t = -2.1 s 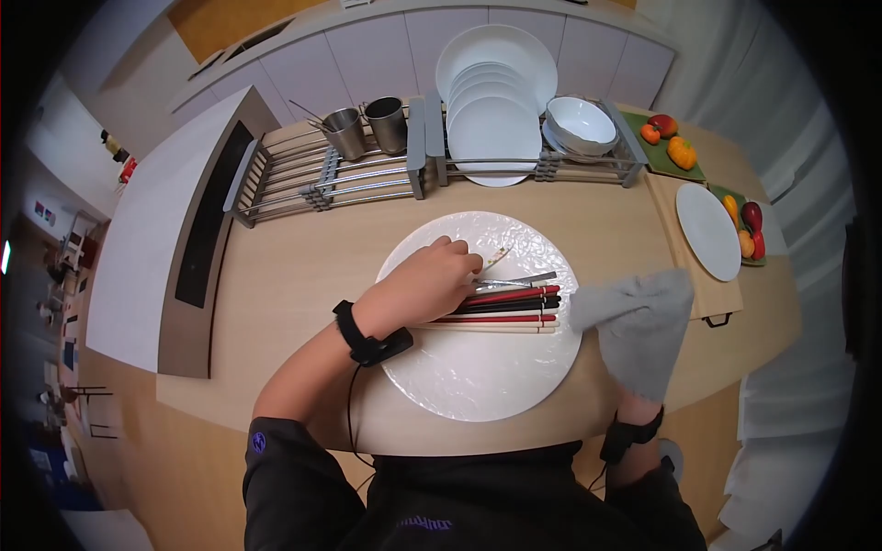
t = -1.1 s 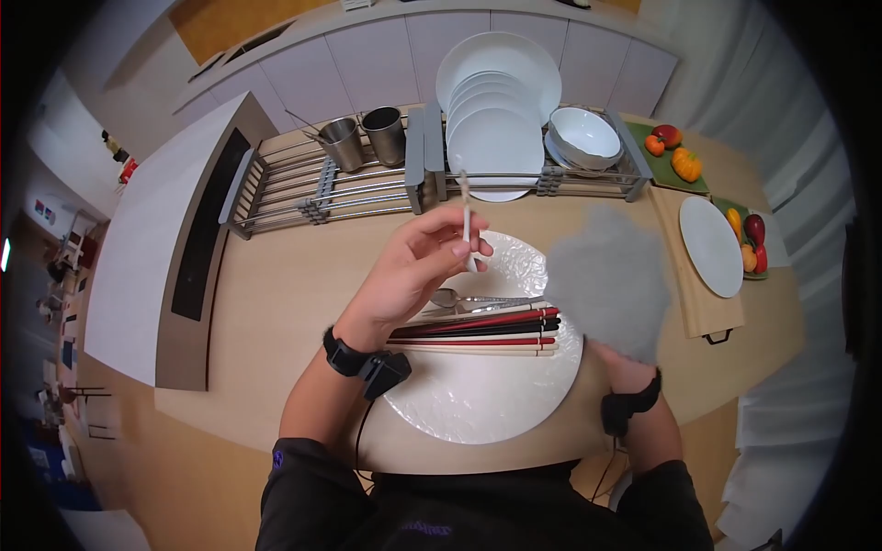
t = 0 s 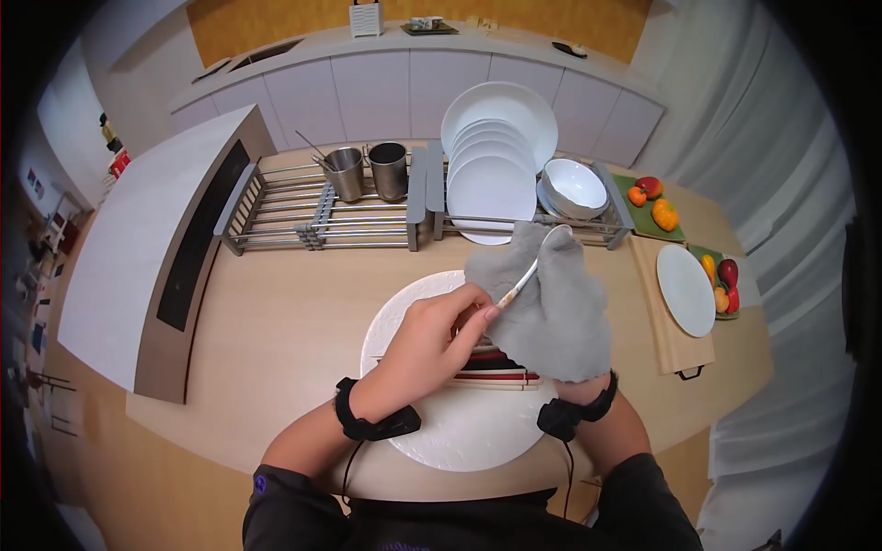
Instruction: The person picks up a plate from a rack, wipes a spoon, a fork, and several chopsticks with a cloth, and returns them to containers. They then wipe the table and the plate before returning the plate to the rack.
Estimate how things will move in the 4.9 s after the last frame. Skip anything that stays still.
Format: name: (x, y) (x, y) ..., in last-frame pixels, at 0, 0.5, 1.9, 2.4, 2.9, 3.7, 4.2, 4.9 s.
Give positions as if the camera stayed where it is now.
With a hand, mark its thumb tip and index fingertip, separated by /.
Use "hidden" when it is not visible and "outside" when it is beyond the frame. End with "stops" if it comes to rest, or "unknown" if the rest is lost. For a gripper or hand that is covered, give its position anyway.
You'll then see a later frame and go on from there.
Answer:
gray and purple cloth: (554, 306) (536, 330) (484, 293) (490, 304) (474, 295) (522, 329) (520, 279) (528, 297)
white ceramic spoon: (531, 271) (543, 256) (511, 255) (507, 243) (557, 316) (535, 276) (543, 285) (536, 278)
left hand: (491, 320)/(487, 320) (501, 321)/(500, 332) (482, 303)/(476, 324) (472, 294)/(481, 298) (508, 351)/(511, 348) (494, 327)/(488, 346) (502, 334)/(495, 343) (496, 336)/(486, 346)
right hand: (522, 320)/(545, 266) (494, 317)/(501, 285) (528, 275)/(486, 250) (489, 302)/(477, 267) (485, 349)/(468, 349) (538, 326)/(516, 307) (566, 268)/(557, 247) (609, 285)/(561, 255)

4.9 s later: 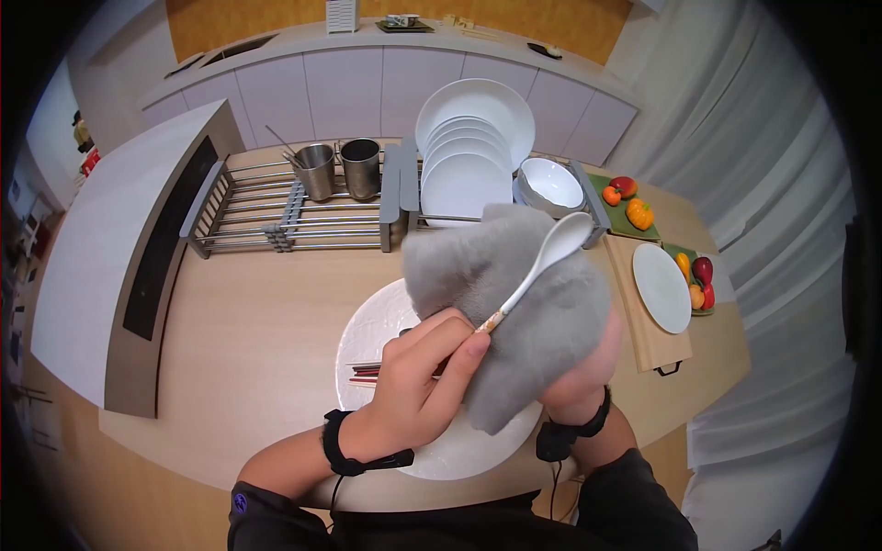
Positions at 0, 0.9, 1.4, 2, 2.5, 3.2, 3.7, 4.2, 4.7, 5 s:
gray and purple cloth: (517, 300) (543, 293) (565, 280) (551, 269) (551, 286) (559, 300) (589, 281) (513, 312) (573, 231) (616, 222)
white ceramic spoon: (528, 281) (543, 298) (553, 310) (533, 297) (530, 294) (499, 327) (544, 296) (540, 281) (500, 266) (308, 169)
left hand: (487, 343)/(476, 354) (495, 363)/(478, 373) (504, 374)/(487, 378) (488, 357)/(475, 371) (486, 351)/(468, 367) (478, 339)/(457, 359) (470, 336)/(460, 379) (480, 332)/(470, 347) (458, 313)/(445, 328) (291, 179)/(293, 214)
right hand: (600, 287)/(552, 256) (581, 277)/(568, 246) (585, 290)/(610, 242) (566, 277)/(565, 243) (566, 275)/(562, 248) (568, 287)/(569, 269) (626, 281)/(591, 245) (512, 318)/(512, 298) (624, 230)/(599, 207) (674, 229)/(660, 198)

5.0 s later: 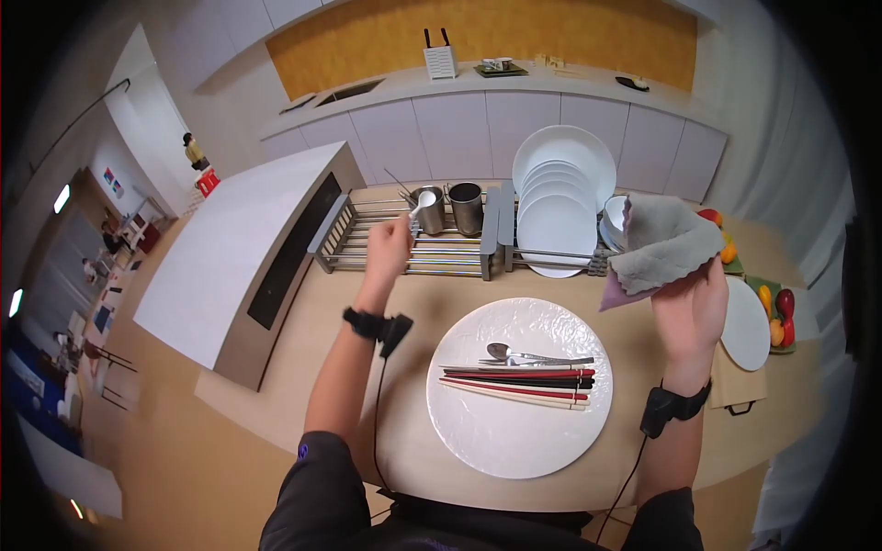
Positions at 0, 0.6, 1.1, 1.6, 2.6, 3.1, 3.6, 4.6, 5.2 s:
gray and purple cloth: (659, 245) (683, 274) (683, 265) (689, 298) (642, 322) (590, 303) (594, 316) (618, 300) (617, 300)
metal spoon: (526, 355) (526, 355) (526, 355) (537, 358) (502, 248) (548, 292) (574, 292) (578, 281) (589, 305)
left hand: (406, 214)/(407, 242) (418, 186)/(418, 209) (493, 258)/(489, 267) (530, 352)/(526, 347) (493, 244)/(495, 236) (539, 293)/(540, 288) (549, 311)/(555, 318) (541, 311)/(544, 317) (560, 331)/(560, 332)
right hand: (714, 247)/(694, 218) (709, 330)/(707, 303) (668, 330)/(721, 297) (659, 371)/(724, 333) (658, 330)/(656, 295) (617, 280)/(581, 260) (627, 306)/(588, 288) (653, 286)/(624, 259) (618, 285)/(618, 270)

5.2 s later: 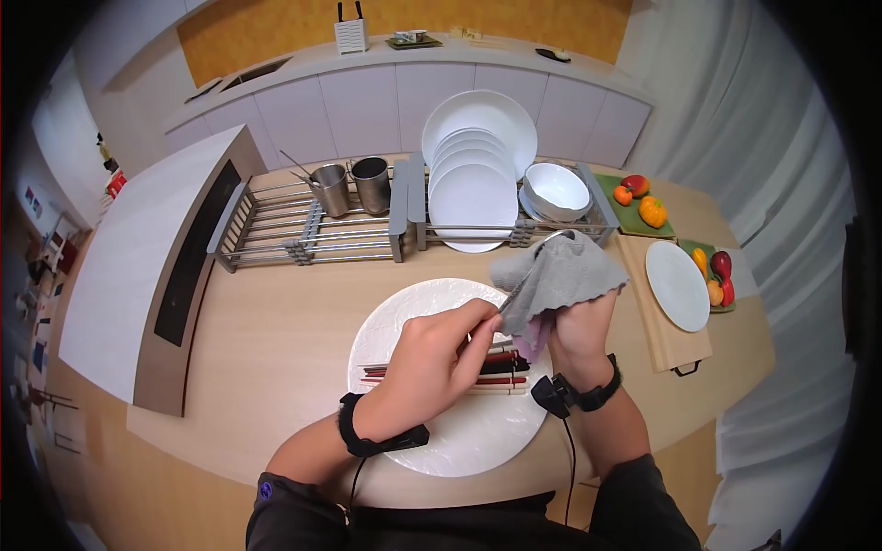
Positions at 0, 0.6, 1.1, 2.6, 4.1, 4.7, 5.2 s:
gray and purple cloth: (554, 280) (566, 268) (514, 308) (540, 295) (554, 274) (542, 278) (546, 267)
metal spoon: (521, 287) (519, 292) (534, 265) (543, 250) (517, 268) (501, 309) (502, 256)
left hand: (493, 324)/(493, 324) (492, 328)/(489, 329) (481, 315)/(478, 317) (498, 323)/(486, 330) (482, 312)/(474, 320) (492, 322)/(484, 326) (464, 292)/(458, 301)
right hand: (555, 263)/(554, 246) (562, 258)/(569, 233) (510, 304)/(506, 274) (555, 274)/(536, 258) (590, 244)/(543, 218) (554, 255)/(548, 226) (590, 239)/(549, 223)

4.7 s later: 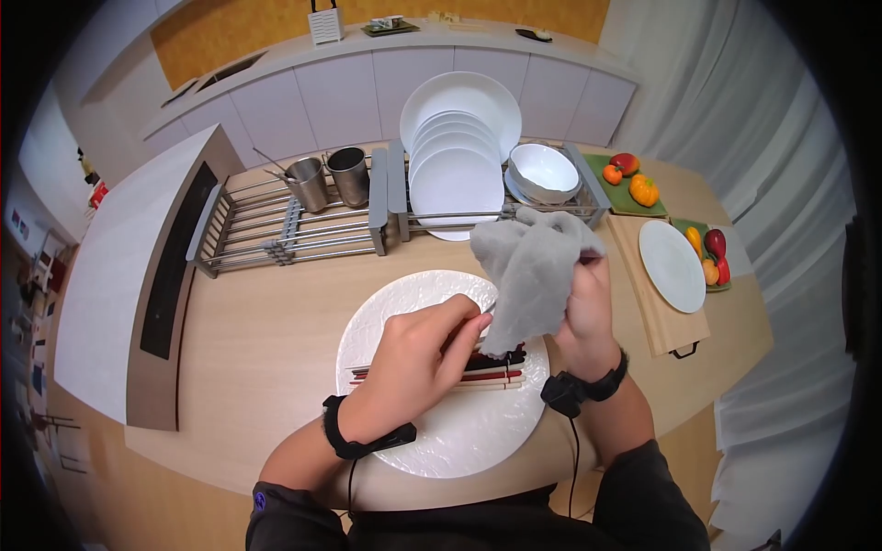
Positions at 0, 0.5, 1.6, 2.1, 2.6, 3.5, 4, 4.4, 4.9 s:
gray and purple cloth: (535, 269) (539, 258) (525, 260) (526, 269) (525, 261) (631, 216) (634, 227) (637, 230) (646, 239)
metal spoon: (492, 307) (491, 250) (515, 273) (536, 234) (511, 267) (297, 162) hidden hidden hidden
metal fork: (465, 347) (465, 347) (465, 347) (465, 347) (465, 347) (465, 347) (465, 347) (465, 347) (492, 336)
left hand: (483, 322)/(475, 326) (450, 292)/(445, 301) (478, 305)/(482, 343) (482, 307)/(485, 338) (482, 316)/(477, 331) (284, 152)/(283, 169) (290, 160)/(284, 159) (326, 169)/(307, 172) (476, 344)/(473, 335)
right hand: (547, 244)/(539, 212) (586, 225)/(540, 210) (555, 246)/(540, 217) (541, 255)/(537, 234) (544, 248)/(539, 225) (674, 237)/(652, 199) (666, 213)/(639, 185) (676, 213)/(648, 186) (688, 239)/(667, 212)

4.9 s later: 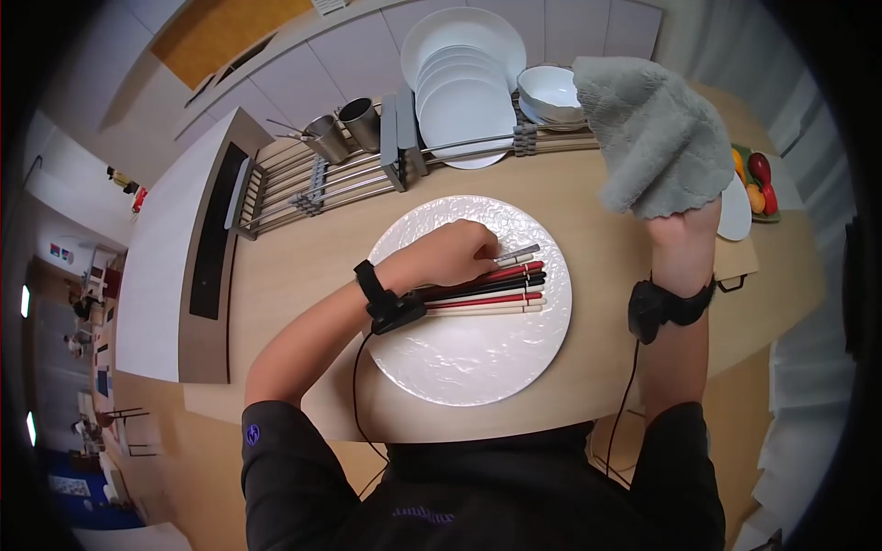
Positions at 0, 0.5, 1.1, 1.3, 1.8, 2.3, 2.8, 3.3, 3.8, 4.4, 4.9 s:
gray and purple cloth: (653, 138) (638, 141) (552, 172) (524, 179) (549, 182) (574, 168) (556, 168) (606, 146) (560, 173) (576, 184) (606, 177)
metal fork: (504, 256) (456, 234) (369, 158) (446, 180) (499, 203) (506, 189) (503, 186) (486, 170) (502, 188) (512, 191) (520, 193)
left hand: (491, 267)/(488, 258) (465, 238)/(459, 231) (345, 164)/(346, 173) (414, 189)/(421, 190) (493, 248)/(494, 269) (477, 219)/(483, 257) (475, 219)/(479, 253) (460, 208)/(468, 250) (472, 218)/(472, 253) (476, 226)/(474, 251) (479, 231)/(476, 248)
right hand: (703, 136)/(672, 105) (690, 153)/(663, 120) (576, 190)/(546, 148) (543, 153)/(509, 128) (542, 167)/(529, 140) (551, 153)/(546, 122) (536, 156)/(531, 126) (628, 139)/(606, 119) (533, 163)/(533, 144) (544, 186)/(553, 139) (604, 151)/(593, 122)

